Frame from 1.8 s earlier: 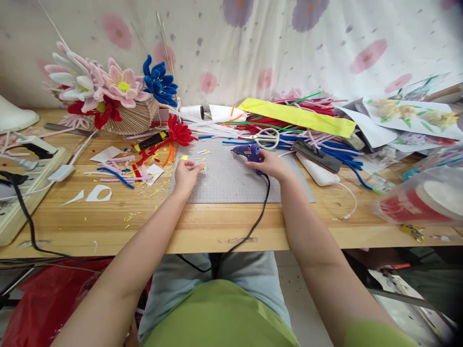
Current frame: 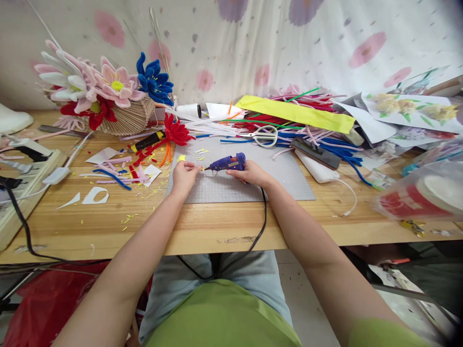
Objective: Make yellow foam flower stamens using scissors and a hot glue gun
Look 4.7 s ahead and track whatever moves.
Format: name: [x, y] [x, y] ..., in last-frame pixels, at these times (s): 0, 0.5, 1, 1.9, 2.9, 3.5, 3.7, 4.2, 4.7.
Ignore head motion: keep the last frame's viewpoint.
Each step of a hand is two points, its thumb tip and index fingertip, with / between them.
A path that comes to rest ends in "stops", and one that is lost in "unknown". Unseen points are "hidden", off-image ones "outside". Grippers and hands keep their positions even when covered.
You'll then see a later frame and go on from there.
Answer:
blue hot glue gun: [231, 163] [231, 162] [231, 161] [247, 150] stops
small yellow foam stamen: [201, 170] [201, 169] [202, 168] [203, 165] [202, 166] [201, 168] [202, 168] [201, 167] [189, 157]
left hand: [202, 166]/[193, 166] [203, 166]/[194, 166] [204, 167]/[195, 167] [204, 165]/[188, 162] [202, 162]/[190, 165] [205, 167]/[189, 156] [205, 167]/[188, 155] [206, 167]/[189, 154] [191, 156]/[174, 141]
right hand: [225, 172]/[234, 176] [225, 171]/[235, 176] [225, 170]/[235, 175] [237, 154]/[243, 161] [201, 171]/[204, 161] [202, 172]/[204, 162] [202, 172]/[204, 161] [204, 171]/[207, 162] [216, 164]/[219, 159]

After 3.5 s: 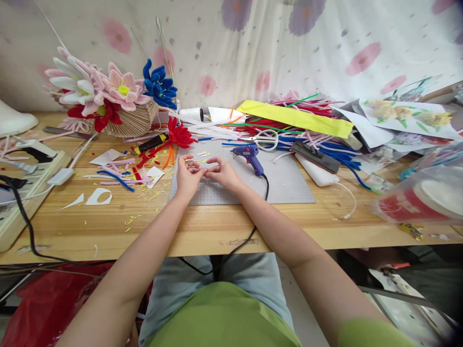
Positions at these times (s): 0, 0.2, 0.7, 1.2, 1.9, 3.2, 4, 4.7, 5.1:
small yellow foam stamen: [204, 171] [204, 171] [204, 170] [192, 160] [205, 153] stops
left hand: [208, 170]/[192, 158] [207, 169]/[191, 157] [209, 169]/[192, 157] [195, 159]/[178, 144] [206, 157]/[195, 135] [200, 148]/[200, 144] [201, 152]/[200, 145] stops
right hand: [204, 175]/[207, 164] [205, 174]/[207, 164] [206, 173]/[210, 164] [219, 166]/[221, 162] [220, 167]/[221, 163] [217, 173]/[209, 157] [215, 174]/[209, 151] [210, 174]/[205, 152] [207, 175]/[204, 153]

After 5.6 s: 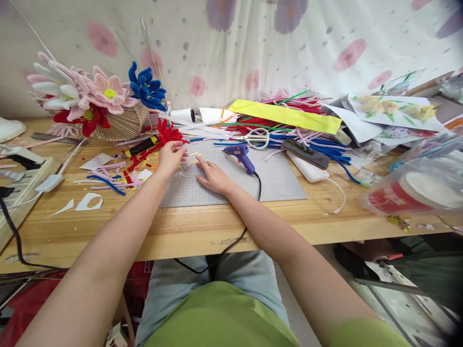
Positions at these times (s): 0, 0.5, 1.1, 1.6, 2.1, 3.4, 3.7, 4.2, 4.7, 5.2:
blue hot glue gun: [240, 152] [240, 152] [240, 152] [240, 152] [240, 152] [240, 152] [237, 149] [218, 166] stops
left hand: [184, 149]/[184, 144] [164, 156]/[165, 151] [173, 168]/[171, 159] [170, 175]/[178, 164] [195, 178]/[195, 160] [189, 175]/[185, 159] stops
right hand: [198, 177]/[195, 155] [209, 163]/[209, 156] [205, 171]/[204, 165] [189, 176]/[184, 166] [198, 177]/[196, 164] [235, 161]/[240, 160] [228, 157]/[230, 161] [210, 173]/[220, 178] stops

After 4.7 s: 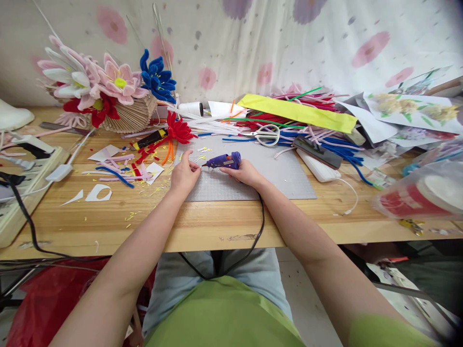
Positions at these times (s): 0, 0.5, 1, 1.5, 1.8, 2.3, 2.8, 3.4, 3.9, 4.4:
blue hot glue gun: [228, 161] [228, 161] [230, 160] [253, 148] stops
thin white stamen stem: [201, 167] [202, 166] [201, 166] [191, 163] [181, 160] [177, 160] [176, 160] [183, 161] [207, 173] [208, 173]
small yellow foam strip: [201, 158] [201, 158] [201, 158] [201, 158] [201, 158] hidden hidden [203, 153] [215, 164] [212, 167]
left hand: [199, 169]/[194, 151] [199, 169]/[194, 151] [199, 168]/[194, 150] [191, 163]/[180, 151] [181, 159]/[170, 151] [177, 158]/[165, 153] [176, 158]/[164, 153] [183, 161]/[175, 149] [205, 174]/[206, 158] [206, 174]/[204, 157]
right hand: [219, 169]/[229, 174] [220, 169]/[227, 173] [222, 168]/[227, 169] [243, 154]/[251, 153] [244, 139]/[250, 125] [190, 162]/[181, 149] [189, 160]/[185, 148] [203, 151]/[199, 144] [216, 168]/[214, 158] [213, 171]/[211, 160]

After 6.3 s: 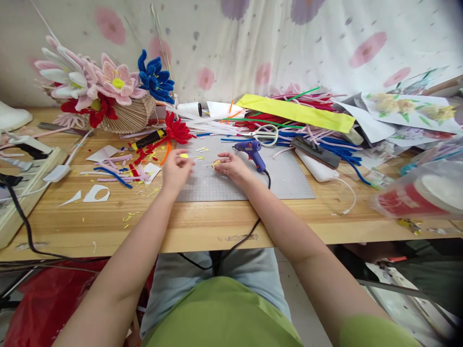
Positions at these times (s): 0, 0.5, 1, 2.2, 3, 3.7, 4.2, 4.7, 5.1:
left hand: [190, 157]/[183, 149] [208, 166]/[195, 152] [206, 166]/[192, 154] [209, 167]/[193, 153] [209, 166]/[194, 157] [206, 161]/[196, 155] [207, 164]/[193, 156] [207, 164]/[190, 157] [208, 163]/[195, 154]

